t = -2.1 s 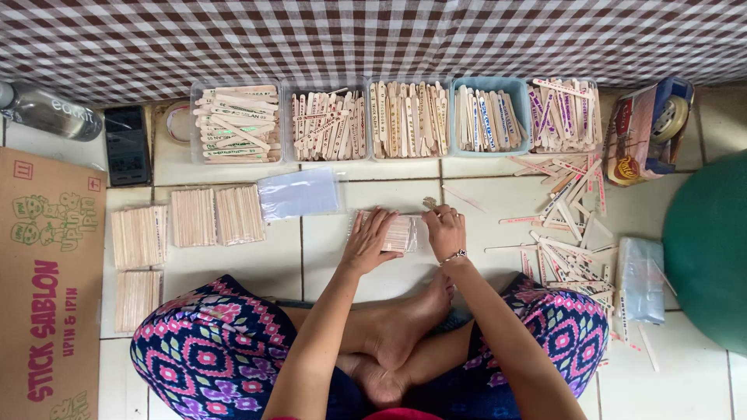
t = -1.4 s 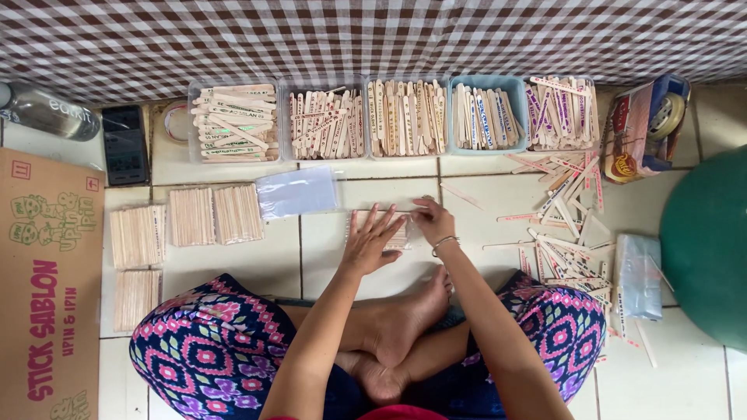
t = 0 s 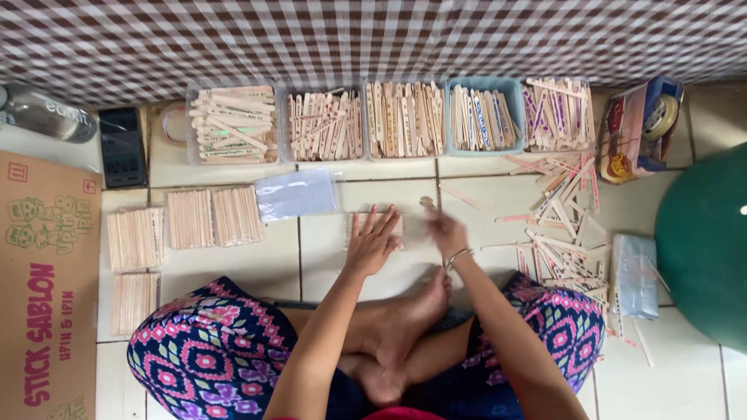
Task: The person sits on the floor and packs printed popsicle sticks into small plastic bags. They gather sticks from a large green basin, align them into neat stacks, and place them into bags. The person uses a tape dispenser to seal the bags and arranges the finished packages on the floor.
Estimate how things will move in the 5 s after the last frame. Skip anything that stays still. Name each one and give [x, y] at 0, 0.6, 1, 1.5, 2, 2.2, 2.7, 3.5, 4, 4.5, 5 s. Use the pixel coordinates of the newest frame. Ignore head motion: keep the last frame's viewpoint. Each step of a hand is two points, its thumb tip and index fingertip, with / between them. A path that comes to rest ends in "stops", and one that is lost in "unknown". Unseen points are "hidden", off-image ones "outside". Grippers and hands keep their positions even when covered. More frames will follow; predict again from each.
clear packet of popsicle sticks: [377, 231] [381, 228] [383, 229] [382, 231] [383, 231] [383, 230] [386, 229] [404, 224] [433, 253] stops
left hand: [399, 241]/[397, 214] [394, 232]/[390, 208] [395, 238]/[392, 207] [396, 242]/[393, 210] [395, 242]/[393, 209] [394, 242]/[392, 208] [389, 235]/[390, 209] [419, 251]/[392, 200] [431, 244]/[431, 245] [429, 244]/[432, 246] [436, 240]/[438, 238]
right hand: [428, 220]/[429, 216] [476, 227]/[468, 220] [418, 241]/[412, 238] [414, 239]/[414, 242] [414, 246]/[413, 247] [410, 240]/[410, 244] [452, 244]/[452, 236] [420, 235]/[424, 237] [450, 254]/[452, 252] [453, 249]/[455, 250] [447, 249]/[451, 244]

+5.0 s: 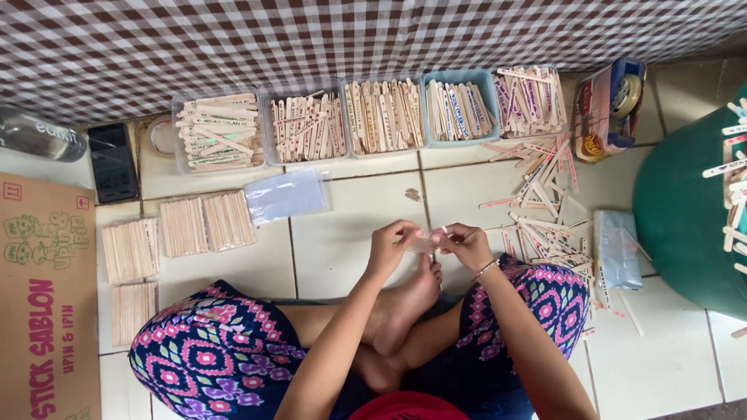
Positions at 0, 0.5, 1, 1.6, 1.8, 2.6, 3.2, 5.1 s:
clear packet of popsicle sticks: [420, 243] [421, 234] [424, 239] [443, 248] [456, 250] [482, 259] [480, 263] [490, 266]
left hand: [419, 229]/[421, 227] [409, 220]/[410, 213] [421, 226]/[426, 218] [432, 240]/[432, 237] [446, 248]/[448, 244] [473, 257]/[479, 260] [475, 263]/[477, 264] [486, 269]/[488, 271]
right hand: [431, 238]/[435, 233] [437, 229]/[446, 219] [445, 230]/[443, 224] [608, 149]/[605, 142] [616, 131]/[606, 136] [600, 122]/[601, 119] [608, 107]/[612, 130] [610, 105]/[607, 107]

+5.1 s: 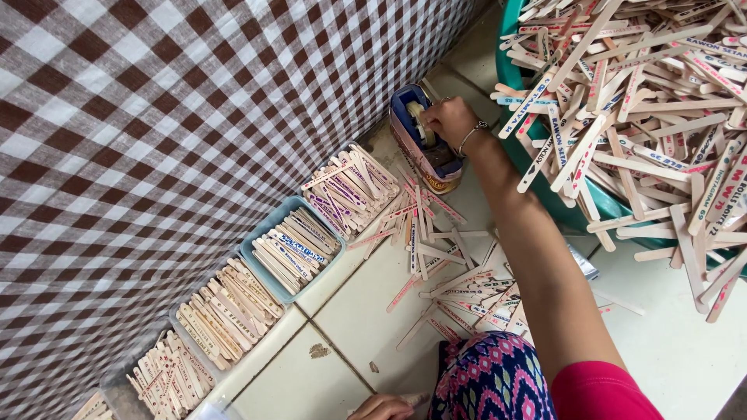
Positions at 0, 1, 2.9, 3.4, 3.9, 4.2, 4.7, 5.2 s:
right hand: [429, 122]/[428, 127] [428, 130]/[408, 111] [429, 139]/[422, 129] [430, 135]/[420, 126] [436, 135]/[425, 119] [438, 121]/[433, 114] [445, 109]/[441, 112] [451, 106]/[454, 105]

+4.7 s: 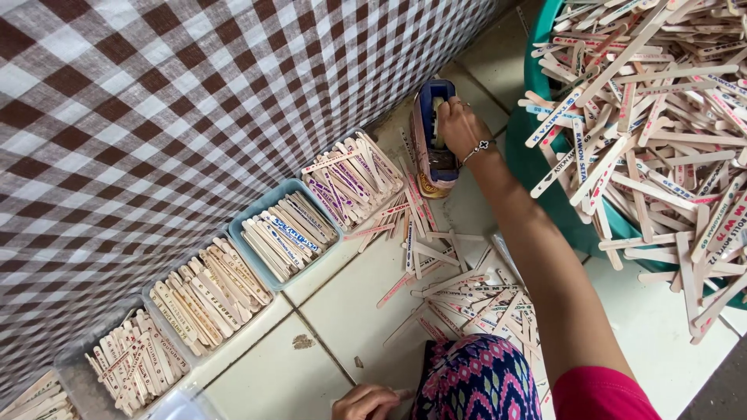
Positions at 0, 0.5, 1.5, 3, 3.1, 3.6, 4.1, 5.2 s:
clear packet of popsicle sticks: [403, 397] [401, 396] [396, 398] [390, 388] [384, 385] [358, 382] [338, 388] [323, 376]
left hand: [398, 393]/[399, 402] [397, 396]/[397, 399] [398, 406]/[398, 406] [387, 396]/[387, 393] [378, 391]/[378, 391] [350, 386]/[350, 384] [326, 387]/[322, 387] [309, 367]/[300, 367]
right hand: [450, 114]/[446, 117] [458, 112]/[461, 112] [462, 201]/[455, 200] [447, 178]/[448, 175] [445, 177]/[449, 174] [453, 178]/[451, 179] [449, 180]/[454, 178] [401, 257]/[398, 230]

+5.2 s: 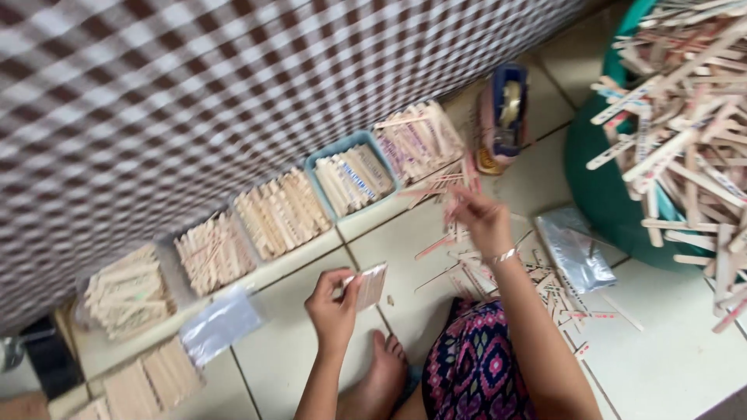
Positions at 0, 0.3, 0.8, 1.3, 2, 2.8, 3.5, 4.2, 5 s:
clear packet of popsicle sticks: [369, 286] [358, 281] [322, 309] [224, 400] [140, 374] [130, 394] stops
bunch of red-printed popsicle sticks: [479, 257] [479, 257] [479, 257] [479, 257] [479, 257] [463, 229] [492, 238] [464, 239] [456, 217]
left hand: [358, 277]/[351, 275] [350, 286]/[337, 290] [316, 310]/[298, 328] [195, 389]/[213, 369] [168, 360]/[111, 376] [452, 246]/[422, 191] [465, 302]/[456, 236] [440, 263]/[413, 201] [449, 250]/[424, 234]
right hand: [452, 207]/[455, 183] [365, 283]/[375, 241] [337, 317]/[338, 303] [258, 397]/[256, 391] [509, 288]/[506, 281] [487, 281]/[479, 217] [446, 188]/[474, 171] [506, 282]/[470, 227] [470, 242]/[480, 204]

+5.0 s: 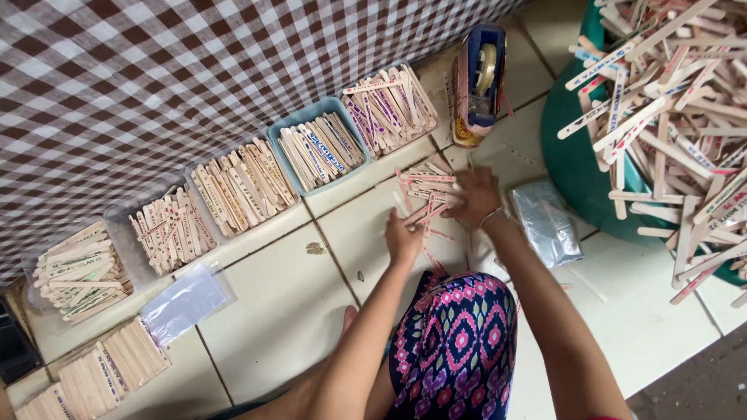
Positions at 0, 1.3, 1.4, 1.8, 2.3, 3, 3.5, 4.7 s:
bunch of red-printed popsicle sticks: [432, 192] [409, 201] [407, 207] [437, 184] [430, 221] [417, 227] [414, 201] [381, 217]
small empty clear plastic bag: [403, 205] [302, 272] [294, 272] [288, 272] stops
left hand: [425, 226]/[400, 210] [315, 302]/[310, 283] [310, 298]/[301, 275] [391, 275]/[350, 216] [442, 229]/[418, 174] [395, 245]/[389, 230] [425, 224]/[407, 198] [404, 215]/[400, 206]
right hand: [446, 218]/[457, 179] [429, 213]/[453, 194] [429, 216]/[448, 194] [443, 200]/[449, 175] [426, 200]/[420, 203] [453, 245]/[452, 223] [429, 202]/[438, 190] [446, 191]/[451, 175]

